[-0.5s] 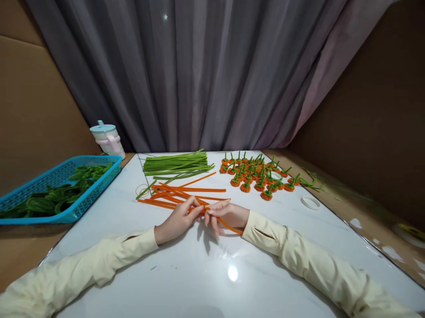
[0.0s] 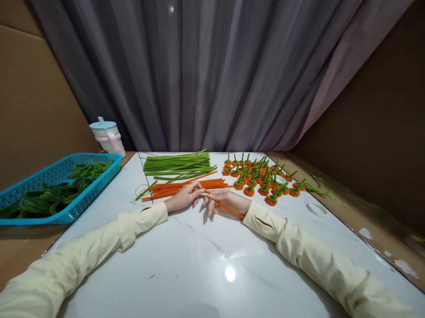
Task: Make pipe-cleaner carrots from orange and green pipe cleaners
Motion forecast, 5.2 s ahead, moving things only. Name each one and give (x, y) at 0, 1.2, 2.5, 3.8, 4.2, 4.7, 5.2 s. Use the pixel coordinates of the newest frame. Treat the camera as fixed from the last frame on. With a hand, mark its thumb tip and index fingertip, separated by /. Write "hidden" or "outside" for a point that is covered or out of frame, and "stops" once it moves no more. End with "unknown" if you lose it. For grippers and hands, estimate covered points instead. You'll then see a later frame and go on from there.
orange pipe cleaner: (220, 205) (219, 198) (215, 206) (220, 201) (222, 203) (219, 205) (212, 207)
thin wooden stick: (212, 196) (221, 193) (210, 203) (226, 196) (221, 190) (211, 200) (210, 211)
left hand: (205, 189)/(202, 193) (210, 186)/(207, 188) (206, 195)/(204, 205) (218, 190)/(216, 195) (212, 193)/(218, 191) (202, 190)/(201, 198) (202, 203)/(201, 208)
right hand: (209, 195)/(206, 202) (213, 197)/(217, 206) (214, 204)/(215, 215) (219, 196)/(221, 206) (214, 192)/(214, 204) (210, 201)/(208, 210) (213, 204)/(214, 216)

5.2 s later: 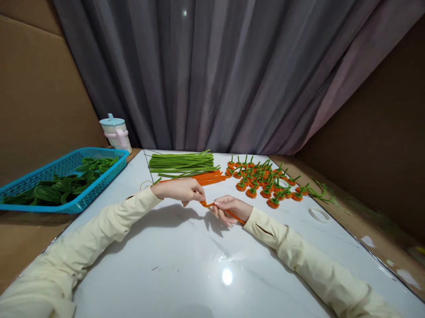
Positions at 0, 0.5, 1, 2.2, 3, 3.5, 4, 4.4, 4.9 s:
orange pipe cleaner: (214, 206) (211, 207) (212, 206) (222, 203) (217, 197) (212, 200) (210, 213) (216, 187) (212, 194)
thin wooden stick: (212, 209) (218, 215) (222, 212) (231, 204) (223, 189) (212, 201) (220, 224) (221, 185) (216, 198)
left hand: (205, 201)/(203, 206) (210, 203)/(207, 206) (209, 204)/(202, 213) (216, 203)/(211, 205) (203, 192)/(203, 197) (197, 196)/(190, 203) (207, 207)/(198, 218) (210, 184)/(205, 193) (194, 195)/(200, 196)
right hand: (215, 203)/(216, 215) (217, 202)/(221, 212) (218, 200)/(225, 209) (219, 203)/(215, 206) (214, 194)/(214, 207) (213, 202)/(216, 212) (216, 207)/(224, 216) (217, 190)/(220, 201) (213, 196)/(217, 206)

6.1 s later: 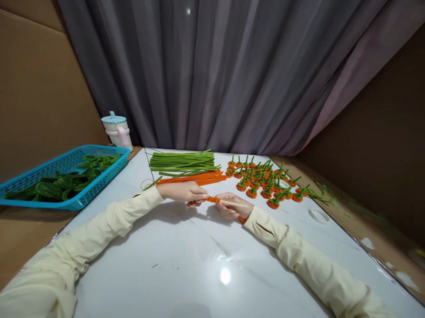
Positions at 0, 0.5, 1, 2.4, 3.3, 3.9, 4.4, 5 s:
orange pipe cleaner: (214, 200) (214, 187) (210, 186) (212, 188) (204, 192) (204, 208) (211, 209) (211, 192)
thin wooden stick: (226, 203) (221, 187) (221, 181) (221, 183) (210, 196) (212, 213) (224, 214) (221, 184)
left hand: (211, 197)/(196, 204) (211, 185)/(198, 191) (207, 186)/(198, 193) (205, 194)/(207, 197) (200, 189)/(191, 197) (202, 206)/(189, 209) (207, 207)/(197, 213) (209, 193)/(204, 201)
right hand: (217, 201)/(224, 208) (220, 192)/(214, 190) (216, 188)/(208, 185) (215, 191)/(207, 193) (212, 197)/(213, 208) (215, 201)/(221, 213) (215, 202)/(221, 211) (216, 193)/(218, 202)

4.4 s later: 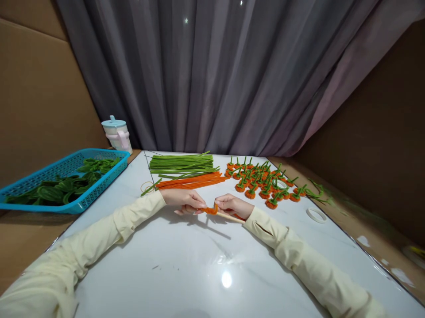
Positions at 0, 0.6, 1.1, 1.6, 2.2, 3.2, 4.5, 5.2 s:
orange pipe cleaner: (211, 210) (210, 193) (210, 189) (211, 190) (212, 190) (213, 193) (209, 209) (212, 190)
thin wooden stick: (224, 215) (220, 185) (219, 187) (222, 190) (222, 191) (223, 194) (217, 215) (222, 185)
left hand: (207, 208)/(197, 214) (209, 194)/(204, 203) (207, 190)/(204, 196) (205, 191)/(204, 195) (203, 191)/(205, 192) (205, 193)/(206, 193) (205, 205)/(202, 212) (210, 192)/(204, 200)
right hand: (215, 203)/(221, 212) (215, 194)/(218, 203) (216, 193)/(217, 200) (220, 195)/(218, 195) (219, 192)/(221, 196) (216, 193)/(218, 201) (217, 203)/(223, 213) (217, 191)/(219, 200)

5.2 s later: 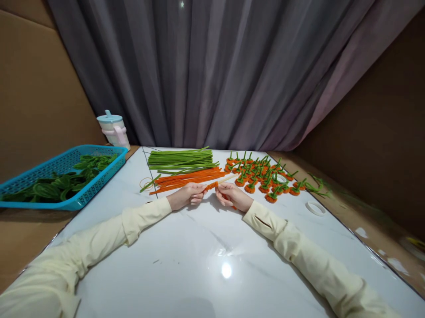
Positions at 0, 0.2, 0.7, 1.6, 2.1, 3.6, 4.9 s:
orange pipe cleaner: (211, 185) (211, 185) (210, 183) (205, 196) (206, 200) (210, 184) (205, 193)
thin wooden stick: (221, 180) (220, 181) (218, 183) (212, 199) (216, 205) (218, 180) (213, 197)
left hand: (210, 187)/(203, 195) (208, 184)/(203, 193) (204, 185)/(205, 189) (202, 194)/(197, 198) (199, 195)/(195, 202) (204, 187)/(203, 192) (201, 188)/(195, 190)
right hand: (217, 186)/(219, 195) (216, 187)/(216, 193) (215, 184)/(216, 194) (216, 198)/(215, 205) (218, 200)/(221, 205) (214, 186)/(213, 192) (217, 194)/(215, 199)

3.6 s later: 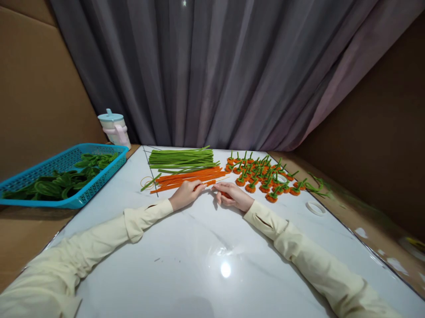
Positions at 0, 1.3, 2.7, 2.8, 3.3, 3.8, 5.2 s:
orange pipe cleaner: (211, 183) (206, 192) (208, 189) (208, 188) (208, 182) (207, 183) (212, 187)
thin wooden stick: (219, 179) (214, 196) (217, 188) (217, 187) (218, 179) (218, 179) (217, 188)
left hand: (205, 186)/(204, 191) (202, 187)/(196, 189) (204, 190)/(202, 193) (204, 188)/(201, 192) (207, 184)/(211, 179) (206, 188)/(212, 179) (199, 193)/(212, 183)
right hand: (215, 185)/(214, 191) (218, 193)/(216, 198) (217, 189)/(216, 192) (216, 189)/(217, 192) (216, 186)/(216, 187) (215, 186)/(215, 190) (223, 193)/(216, 191)

